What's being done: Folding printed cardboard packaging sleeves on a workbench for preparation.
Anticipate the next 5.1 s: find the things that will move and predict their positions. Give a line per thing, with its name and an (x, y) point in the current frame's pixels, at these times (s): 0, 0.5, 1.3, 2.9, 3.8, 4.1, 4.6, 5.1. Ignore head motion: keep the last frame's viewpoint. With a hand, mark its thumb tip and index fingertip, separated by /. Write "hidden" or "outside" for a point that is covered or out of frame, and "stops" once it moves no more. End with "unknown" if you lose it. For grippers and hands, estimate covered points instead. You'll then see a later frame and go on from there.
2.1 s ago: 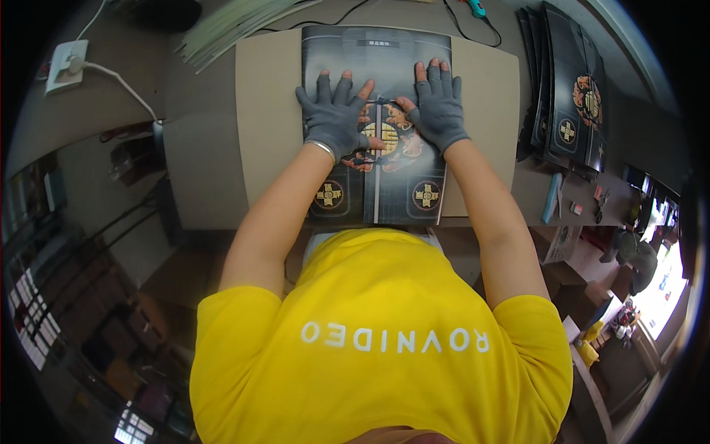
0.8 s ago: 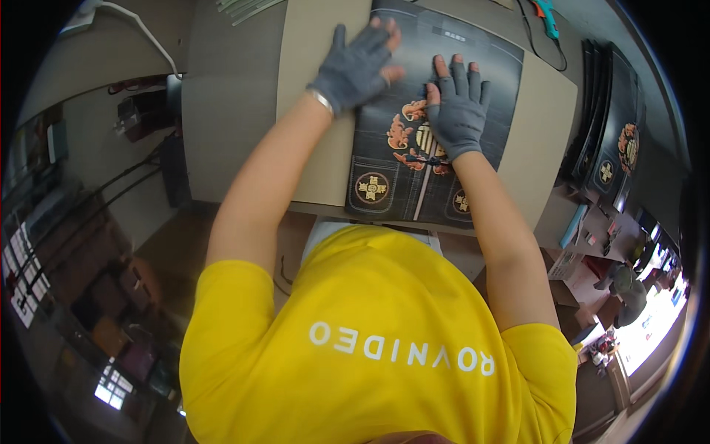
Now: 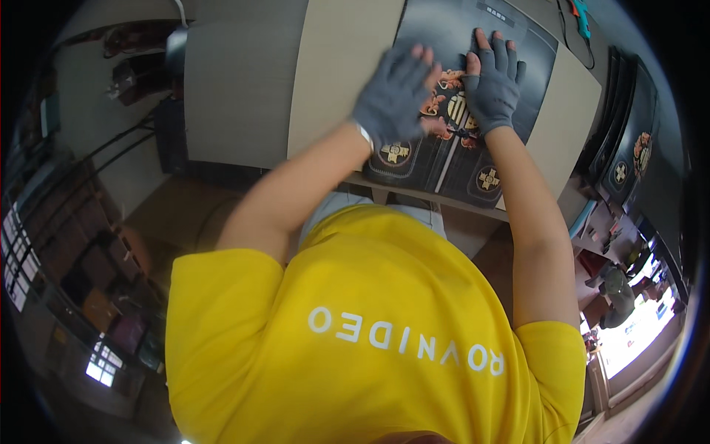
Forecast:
black printed cardboard sleeve: (461, 105) (466, 107) (462, 104) (476, 95) (463, 103) (460, 96) (452, 97) (446, 93)
left hand: (441, 128)/(439, 65) (429, 188)/(435, 132) (428, 188)/(432, 133) (449, 183)/(451, 149) (412, 132)/(406, 78) (421, 115)/(408, 70) (450, 96)/(454, 40) (444, 85)/(443, 33)

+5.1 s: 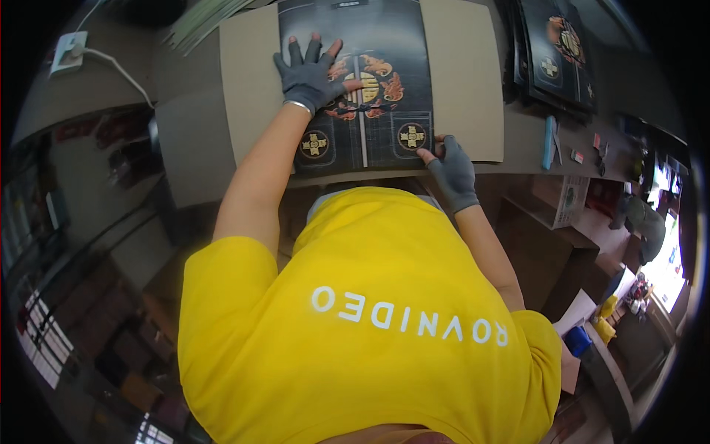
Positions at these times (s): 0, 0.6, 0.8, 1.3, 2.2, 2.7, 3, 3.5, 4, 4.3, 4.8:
black printed cardboard sleeve: (357, 85) (362, 85) (356, 86) (365, 85) (365, 86) (367, 86) (365, 83) (363, 78) (351, 81) (377, 66) (376, 78)
left hand: (355, 81)/(335, 41) (342, 170)/(313, 113) unknown
right hand: (422, 153)/(438, 142) (356, 167)/(351, 122) (360, 159)/(363, 131) (404, 128)/(406, 122) (362, 127)/(371, 132) (363, 130)/(373, 127) (310, 106)/(317, 88) (256, 67)/(237, 44) (255, 52)/(229, 38) (283, 174)/(249, 163) (272, 241)/(238, 224)

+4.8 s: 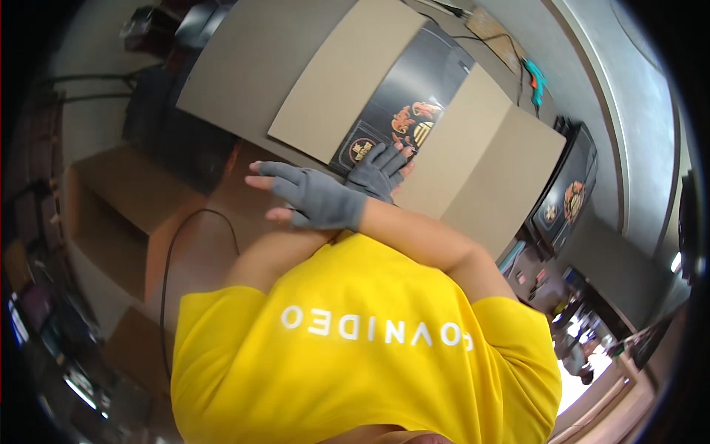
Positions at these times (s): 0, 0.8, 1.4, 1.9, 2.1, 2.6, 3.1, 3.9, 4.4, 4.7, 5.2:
black printed cardboard sleeve: (435, 133) (424, 129) (420, 130) (420, 130) (420, 129) (418, 129) (416, 134) (415, 129) (419, 131) stops
left hand: (397, 185)/(409, 161) (391, 150)/(418, 104) (394, 157)/(424, 109) (394, 156)/(424, 108) (396, 159)/(427, 112) (391, 163)/(421, 117) (388, 161)/(417, 116) (382, 151)/(414, 107) (352, 185)/(381, 149) stops
right hand: (278, 217)/(256, 179) (400, 175)/(429, 139) unknown

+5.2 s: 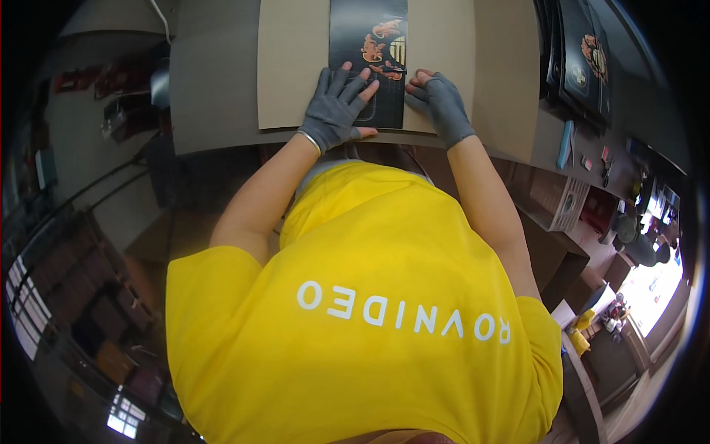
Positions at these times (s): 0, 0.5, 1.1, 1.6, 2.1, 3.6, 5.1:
black printed cardboard sleeve: (408, 51) (410, 50) (409, 50) (410, 50) (402, 42) (411, 49) (595, 70)
left hand: (374, 130)/(376, 83) (375, 130)/(375, 82) (384, 147)/(374, 90) (392, 123)/(383, 96) (392, 116)/(385, 94) (332, 80)/(307, 60) (528, 41)/(522, 28)
right hand: (423, 73)/(416, 73) (394, 89)/(412, 89) (393, 93)/(414, 89) (297, 82)/(285, 52) outside (454, 119)/(461, 122) (522, 166)/(512, 168)

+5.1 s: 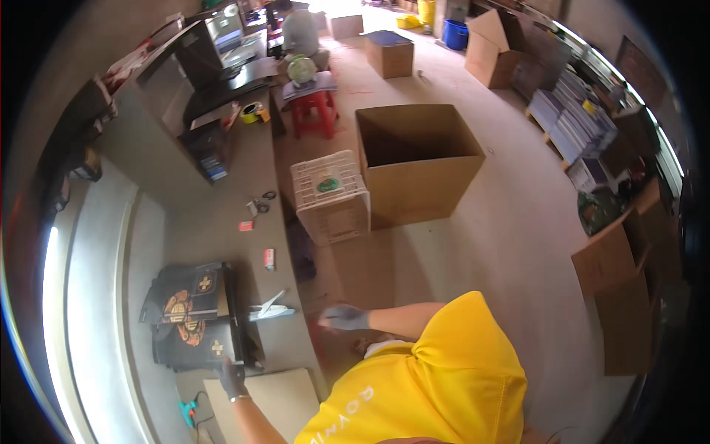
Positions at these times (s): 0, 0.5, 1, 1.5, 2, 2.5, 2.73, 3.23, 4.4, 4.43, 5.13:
black printed cardboard sleeve: (193, 311) (213, 340) stops
left hand: (225, 361)/(219, 360) (326, 395)/(323, 388) (383, 392)/(380, 384) (423, 368)/(416, 364) (453, 369)/(447, 367) (454, 376)/(449, 373) (444, 380)/(437, 375) (413, 402)/(406, 403) (352, 430)/(345, 435) (350, 429)/(343, 434) (330, 388)/(326, 393)
right hand: (320, 323)/(328, 328) (411, 341)/(419, 338) (363, 393)/(358, 381) (425, 351)/(416, 338) (444, 344)/(430, 348) (437, 354)/(427, 361) (437, 360)/(425, 366) (421, 383)/(399, 387) (352, 430)/(332, 418) (350, 430)/(328, 419) (353, 401)/(308, 403)

